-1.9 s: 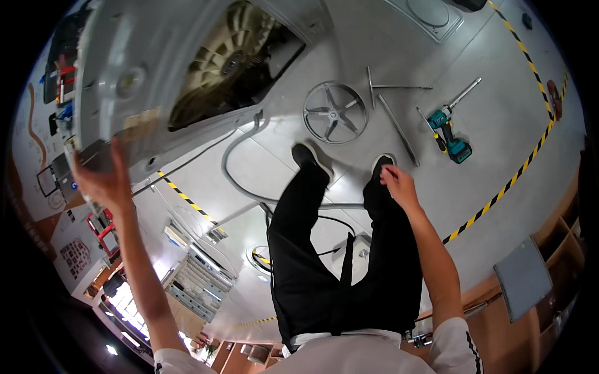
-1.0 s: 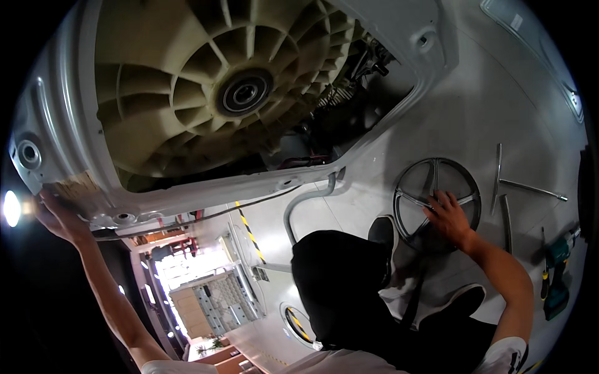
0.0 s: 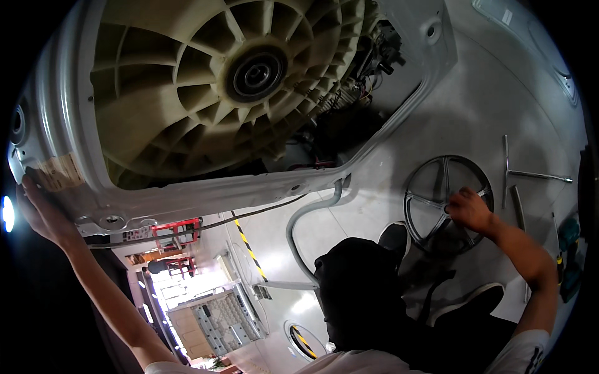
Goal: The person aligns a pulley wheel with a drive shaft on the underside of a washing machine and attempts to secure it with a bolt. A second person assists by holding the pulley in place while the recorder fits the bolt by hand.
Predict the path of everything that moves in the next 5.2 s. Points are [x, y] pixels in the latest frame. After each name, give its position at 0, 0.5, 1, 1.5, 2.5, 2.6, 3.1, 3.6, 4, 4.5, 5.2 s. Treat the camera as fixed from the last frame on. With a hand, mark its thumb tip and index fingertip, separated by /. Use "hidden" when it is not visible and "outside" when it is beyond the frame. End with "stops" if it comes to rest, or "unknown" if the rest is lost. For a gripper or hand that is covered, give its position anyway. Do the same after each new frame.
five-spoke metal pulley wheel: [446, 205] [446, 205] [448, 205] [446, 204] [447, 205] [447, 204] [448, 203] [427, 198] [392, 178] [378, 167] [364, 172]
short silver bolt: hidden hidden [447, 207] [447, 207] [447, 207] [447, 206] [444, 199] [439, 188] [433, 176] [418, 172] [394, 167]
left hand: [28, 179]/[30, 174] [29, 178]/[31, 171] [29, 176]/[29, 173] [33, 176]/[28, 177] [38, 176]/[28, 176] [38, 175]/[28, 175] [37, 177]/[30, 170] [54, 202]/[37, 195] [302, 208]/[299, 187] [382, 202]/[389, 173] [330, 217]/[349, 180]
right hand: [456, 213]/[453, 212] [451, 215]/[451, 205] [448, 218]/[445, 199] [445, 219]/[441, 199] [446, 221]/[441, 196] [448, 223]/[443, 198] [453, 210]/[449, 199] [438, 211]/[435, 192] [418, 192]/[415, 156] [392, 163]/[388, 140] [399, 136]/[379, 154]

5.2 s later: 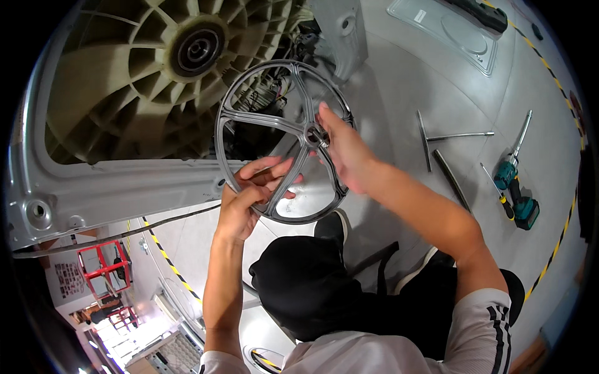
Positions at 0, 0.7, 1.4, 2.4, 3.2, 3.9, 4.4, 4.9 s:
five-spoke metal pulley wheel: [292, 140] [296, 148] [263, 131] [200, 55] [193, 48] [194, 49] stops
short silver bolt: [319, 137] hidden hidden hidden hidden hidden [225, 70] [219, 58]
left hand: [265, 195]/[278, 156] [256, 200]/[274, 163] [215, 189]/[236, 146] [178, 94]/[180, 73] [165, 79]/[162, 62] [166, 79]/[164, 61] unknown
right hand: [321, 106]/[304, 128] [327, 156]/[327, 138] [325, 142]/[316, 130] [237, 79]/[242, 66] [217, 69]/[227, 50] [220, 64]/[229, 57] [224, 79]/[227, 68] [225, 69]/[233, 55]

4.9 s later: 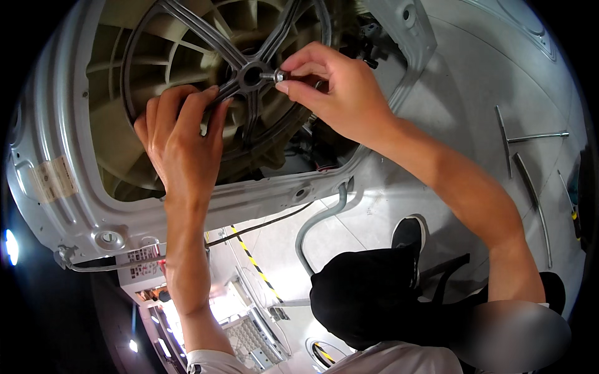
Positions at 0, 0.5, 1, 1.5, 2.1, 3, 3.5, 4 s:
short silver bolt: [274, 76] [264, 77] [255, 77] [256, 76] [257, 76] [257, 77] stops
right hand: [285, 88]/[290, 70] [273, 87]/[280, 74] [267, 83]/[268, 72] [271, 84]/[265, 70] [268, 85]/[267, 76] [270, 83]/[270, 75] [274, 82]/[282, 78] [267, 87]/[285, 88]

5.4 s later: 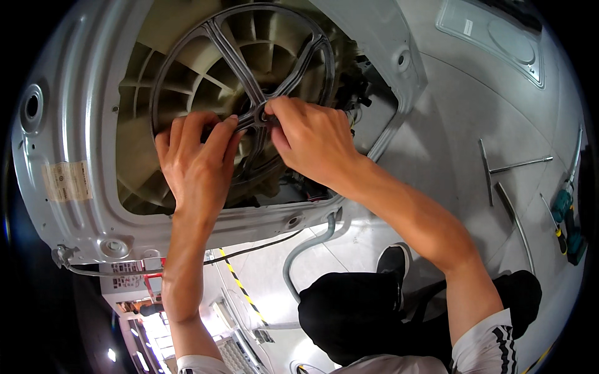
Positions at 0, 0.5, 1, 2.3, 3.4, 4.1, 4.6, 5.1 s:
five-spoke metal pulley wheel: [255, 103] [253, 104] [259, 108] [281, 140] [294, 140] [255, 113] [251, 106] [251, 105]
short silver bolt: [267, 115] [264, 115] [274, 120] [307, 115] [394, 69] [289, 116] [279, 116] [269, 115]
left hand: [232, 135]/[232, 118] [232, 135]/[233, 119] [245, 139]/[243, 126] [263, 167]/[261, 154] [272, 173]/[266, 158] [233, 135]/[230, 122] [225, 131]/[224, 118] [227, 132]/[225, 118]
right hand: [276, 121]/[280, 115] [273, 126]/[275, 116] [284, 131]/[282, 119] [324, 127]/[319, 106] [413, 63]/[399, 58] [300, 125]/[297, 107] [286, 127]/[287, 113] [278, 123]/[281, 115]

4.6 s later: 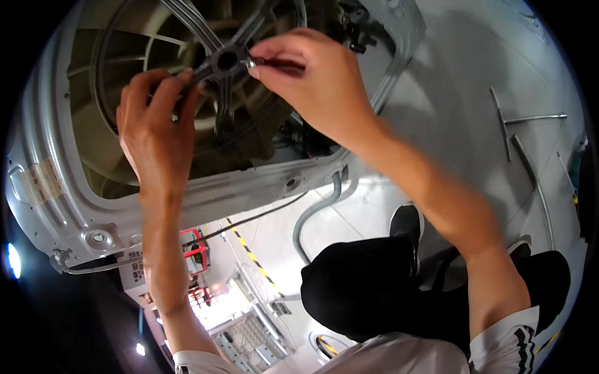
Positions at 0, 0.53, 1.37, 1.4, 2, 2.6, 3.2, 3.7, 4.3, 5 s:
short silver bolt: [250, 63] [238, 63] [228, 64] [226, 63] [230, 64] [230, 67] [232, 63] stops
right hand: [260, 73]/[260, 58] [250, 70]/[252, 60] [242, 77]/[235, 69] [242, 76]/[235, 68] [242, 72]/[241, 61] [242, 73]/[258, 70] [243, 69]/[253, 65] [243, 73]/[245, 63] [242, 69]/[248, 61] [242, 70]/[250, 59]

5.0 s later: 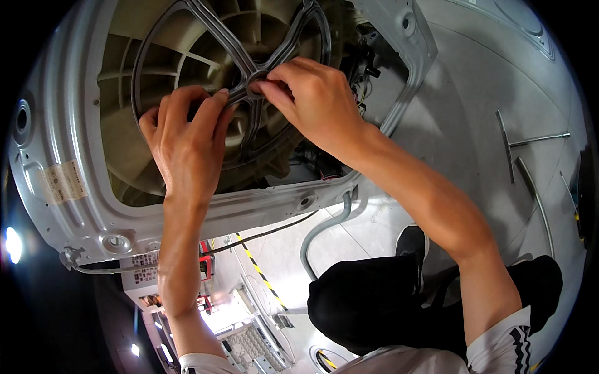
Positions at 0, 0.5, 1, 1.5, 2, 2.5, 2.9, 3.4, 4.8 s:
five-spoke metal pulley wheel: [246, 78] [246, 77] [248, 81] [247, 80] [247, 81] [245, 81] [258, 87] [353, 122] [409, 186]
short silver bolt: [258, 83] [259, 84] [259, 87] [261, 86] [260, 88] [258, 89] [276, 99] hidden hidden
left hand: [226, 111]/[224, 91] [225, 107]/[224, 92] [223, 113]/[223, 95] [222, 111]/[229, 87] [218, 110]/[225, 89] [218, 111]/[226, 89] [239, 122]/[242, 104] [348, 150]/[349, 139] [413, 185]/[410, 172]
right hand: [266, 93]/[275, 83] [269, 92]/[273, 82] [271, 97]/[270, 88] [271, 93]/[271, 86] [268, 98]/[271, 89] [271, 97]/[269, 87] [285, 108]/[288, 96] [381, 138]/[386, 131] [428, 184]/[429, 172]

